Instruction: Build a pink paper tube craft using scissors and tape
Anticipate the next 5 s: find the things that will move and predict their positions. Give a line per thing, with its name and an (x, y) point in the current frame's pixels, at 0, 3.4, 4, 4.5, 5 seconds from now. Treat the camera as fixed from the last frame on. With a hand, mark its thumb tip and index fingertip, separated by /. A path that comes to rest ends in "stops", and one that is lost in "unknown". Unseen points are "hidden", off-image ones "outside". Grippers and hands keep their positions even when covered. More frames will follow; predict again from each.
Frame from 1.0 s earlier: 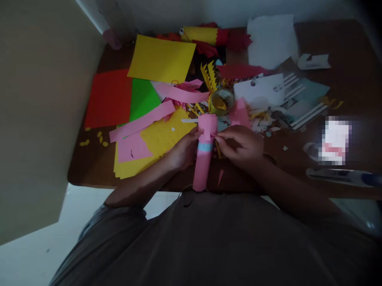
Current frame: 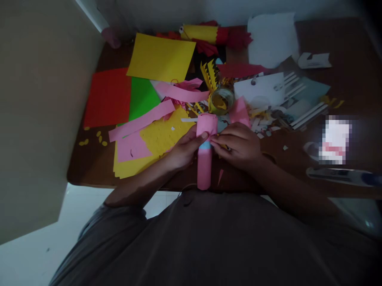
pink paper tube with blue band: (205, 151) (189, 124) stops
yellowish roll of clear tape: (221, 100) (221, 100) (221, 100) (221, 100) (209, 120)

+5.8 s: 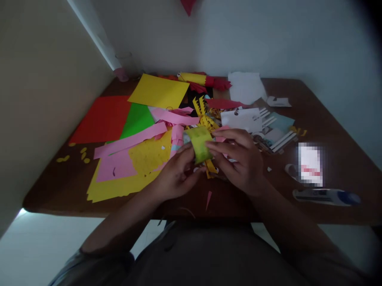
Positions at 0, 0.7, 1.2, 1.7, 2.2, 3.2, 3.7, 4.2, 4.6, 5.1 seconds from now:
yellowish roll of clear tape: (200, 144) (199, 141) (195, 139) (195, 139) (194, 141) (190, 142) (184, 142) (180, 143) stops
left hand: (208, 171)/(207, 160) (209, 167)/(209, 146) (205, 169)/(210, 141) (205, 175)/(203, 137) (209, 183)/(205, 139) (200, 180)/(205, 138) (199, 176)/(200, 143) (194, 150)/(193, 148) (196, 149)/(196, 147) (195, 153)/(194, 141)
right hand: (213, 152)/(204, 145) (209, 156)/(200, 151) (206, 151)/(203, 152) (206, 152)/(204, 153) (208, 150)/(205, 152) (206, 152)/(200, 153) (204, 153)/(198, 155) (198, 156)/(195, 158) (199, 157)/(195, 160) (198, 157)/(191, 156)

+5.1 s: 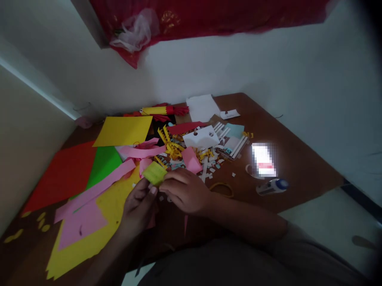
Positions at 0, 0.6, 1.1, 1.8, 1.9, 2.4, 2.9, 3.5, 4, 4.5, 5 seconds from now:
yellowish roll of clear tape: (155, 174) (155, 174) (155, 174) (162, 175) (162, 176) (162, 180) (162, 181) (155, 180) (165, 176) (141, 178) (117, 184)
right hand: (162, 191)/(156, 191) (163, 189)/(156, 189) (162, 189)/(156, 193) (170, 178)/(169, 182) (168, 180)/(167, 183) (171, 184)/(167, 187) (170, 181)/(164, 184) (172, 192)/(157, 199) (179, 168)/(176, 168) (179, 175)/(175, 178) (176, 173)/(181, 169)

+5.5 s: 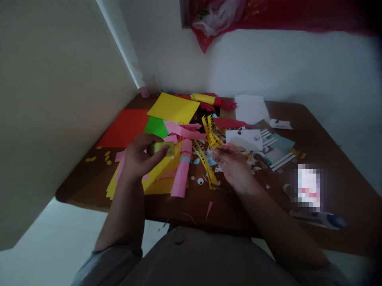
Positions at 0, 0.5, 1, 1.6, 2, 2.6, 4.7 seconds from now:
yellowish roll of clear tape: (161, 149) (155, 144) (161, 166) outside outside outside outside
scissors with red and yellow handles: hidden hidden (242, 195) (242, 195) (242, 195) (242, 195) outside
left hand: (166, 147)/(160, 148) (163, 144)/(161, 142) (162, 164)/(162, 157) outside/(198, 277) outside outside outside
right hand: (213, 150)/(218, 149) (200, 145)/(207, 146) (191, 132)/(201, 131) (221, 198)/(227, 192) (218, 209)/(218, 212) (218, 215)/(214, 213) outside

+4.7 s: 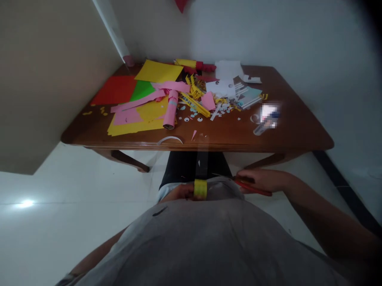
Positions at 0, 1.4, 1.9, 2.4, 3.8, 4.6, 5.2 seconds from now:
yellowish roll of clear tape: (201, 189) (194, 187) (140, 112) (147, 104) (142, 106) stops
scissors with red and yellow handles: (242, 184) (229, 184) (230, 188) (227, 111) (238, 170) (230, 157) (224, 148)
cut strip of clear tape: hidden hidden (198, 157) (198, 157) (200, 161) (200, 166) hidden
left hand: (205, 206)/(204, 202) (196, 202)/(194, 199) (146, 116)/(141, 116) (148, 106)/(146, 108) (201, 169)/(196, 163) (200, 174)/(191, 166) (179, 163)/(175, 154)
right hand: (237, 192)/(238, 186) (222, 194)/(228, 189) (222, 192)/(228, 188) (225, 110)/(230, 110) (233, 176)/(237, 175) unknown

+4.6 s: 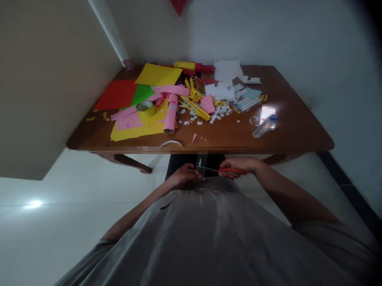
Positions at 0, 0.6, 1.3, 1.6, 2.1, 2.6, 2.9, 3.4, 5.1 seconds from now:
pink paper tube with blue band: (171, 114) (171, 114) (171, 114) (171, 114) (170, 119) (168, 118) (179, 102) (195, 88) (192, 101)
scissors with red and yellow handles: (230, 160) (224, 152) (217, 111) hidden hidden hidden hidden hidden hidden
cut strip of clear tape: (201, 168) hidden hidden (191, 102) (202, 89) (193, 100) hidden hidden hidden
left hand: (201, 177)/(193, 168) (180, 168)/(176, 158) (176, 97)/(172, 87) (182, 101)/(179, 89) (173, 101)/(163, 96) (171, 104)/(171, 99) (183, 93)/(182, 75) (199, 98)/(191, 77) (189, 90)/(197, 93)

